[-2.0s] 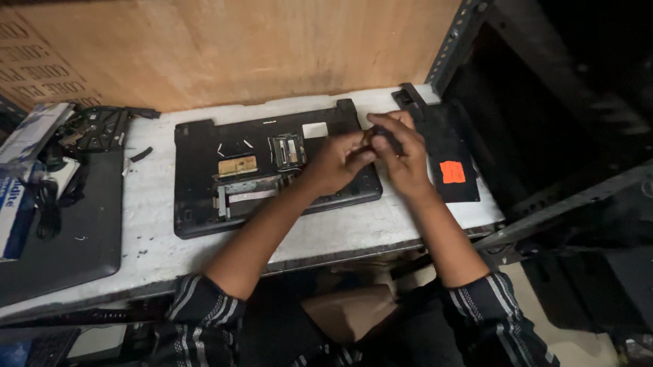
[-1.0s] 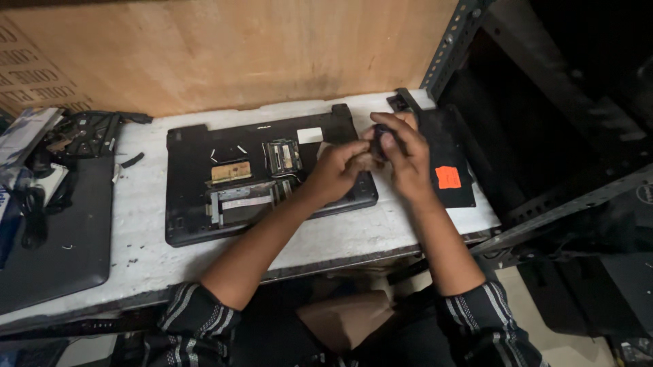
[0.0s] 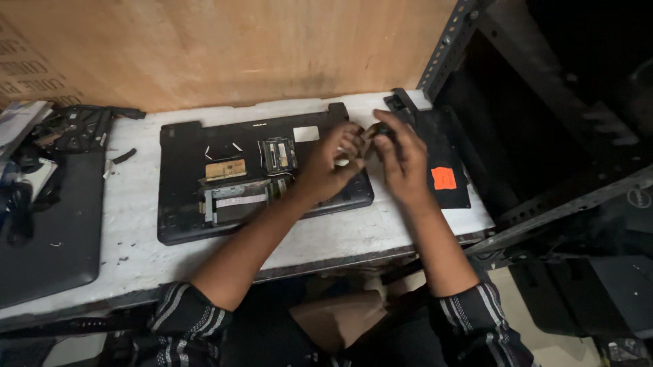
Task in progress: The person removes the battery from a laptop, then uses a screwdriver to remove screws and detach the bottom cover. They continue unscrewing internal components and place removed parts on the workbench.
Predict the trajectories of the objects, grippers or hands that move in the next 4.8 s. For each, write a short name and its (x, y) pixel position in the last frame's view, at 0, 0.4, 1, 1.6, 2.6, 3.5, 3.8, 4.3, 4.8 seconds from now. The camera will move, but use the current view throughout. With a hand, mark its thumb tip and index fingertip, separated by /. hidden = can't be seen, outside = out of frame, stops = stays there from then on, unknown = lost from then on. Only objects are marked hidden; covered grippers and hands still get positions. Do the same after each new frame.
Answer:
dark-handled screwdriver: (373, 138) (388, 140) (381, 140) (369, 146) (374, 143) (372, 147) (371, 146) (376, 145) (388, 141)
left hand: (360, 160)/(359, 134) (336, 168)/(355, 150) (337, 166)/(354, 149) (358, 160)/(363, 151) (358, 145)/(362, 131) (351, 147)/(361, 138) (349, 142)/(356, 134) (348, 138)/(357, 135) (356, 170)/(359, 158)
right hand: (378, 135)/(378, 113) (395, 129)/(398, 104) (386, 133)/(387, 109) (366, 141)/(370, 113) (381, 134)/(382, 107) (366, 146)/(375, 123) (364, 153)/(372, 126) (385, 137)/(386, 111) (399, 132)/(407, 104)

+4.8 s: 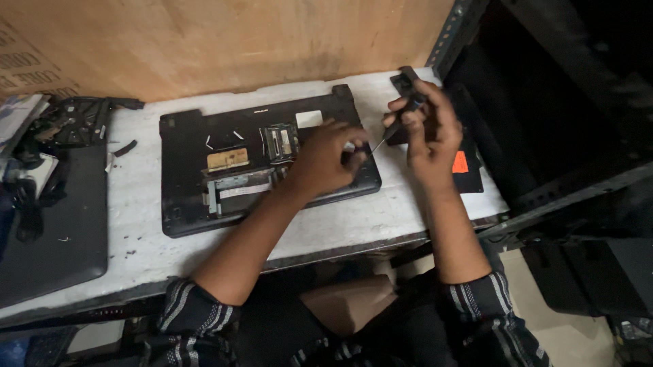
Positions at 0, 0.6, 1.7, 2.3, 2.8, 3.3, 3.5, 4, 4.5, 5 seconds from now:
dark-handled screwdriver: (396, 123) (401, 136) (384, 147) (385, 148) (383, 147) (388, 145) (382, 148) (405, 139) (416, 135) (387, 133)
left hand: (362, 155)/(365, 142) (379, 158)/(381, 153) (383, 163)/(382, 149) (387, 168)/(388, 153) (388, 166)/(389, 145) (388, 164)/(386, 150) (388, 171)/(383, 138) (373, 179)/(378, 163) (382, 179)/(390, 157) (371, 161)/(371, 151)
right hand: (407, 113)/(416, 82) (402, 123)/(409, 98) (374, 156)/(382, 123) (386, 151)/(383, 126) (382, 145)/(383, 124) (394, 144)/(387, 123) (382, 150)/(385, 123) (412, 128)/(416, 104) (426, 121)/(437, 95) (379, 134)/(392, 108)

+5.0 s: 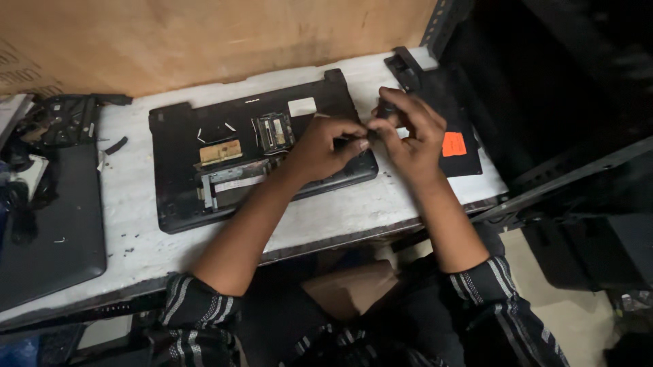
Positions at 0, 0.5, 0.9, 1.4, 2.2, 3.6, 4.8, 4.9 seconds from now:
dark-handled screwdriver: (381, 116) (376, 116) (342, 124) (337, 122) (340, 118) (338, 121) (459, 93) (453, 90)
left hand: (366, 146)/(365, 136) (361, 145)/(361, 136) (331, 147)/(335, 135) (330, 134)/(335, 126) (342, 149)/(343, 133) (347, 149)/(341, 128) (390, 182)/(387, 177) (388, 185)/(384, 181)
right hand: (372, 118)/(384, 90) (364, 116)/(378, 89) (324, 121)/(331, 90) (331, 122)/(326, 95) (340, 119)/(333, 94) (341, 118)/(333, 93) (476, 71)/(502, 49) (470, 70)/(494, 49)

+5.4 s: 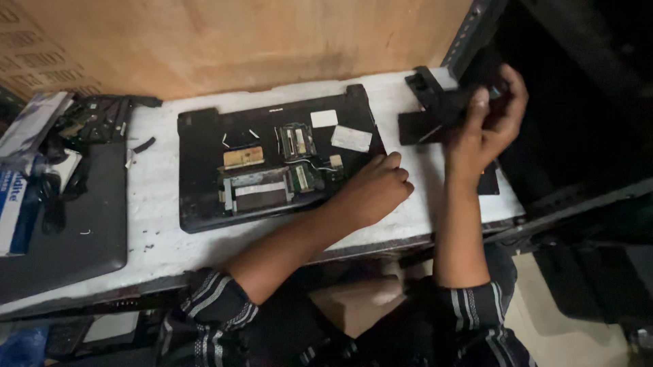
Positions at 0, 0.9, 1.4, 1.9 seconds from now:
left hand: (397, 196)/(397, 196) (385, 198)/(392, 195) (410, 190)/(407, 187) (397, 184)/(398, 179)
right hand: (481, 90)/(503, 70) (476, 93)/(493, 72) (471, 90)/(488, 71) (462, 104)/(481, 82)

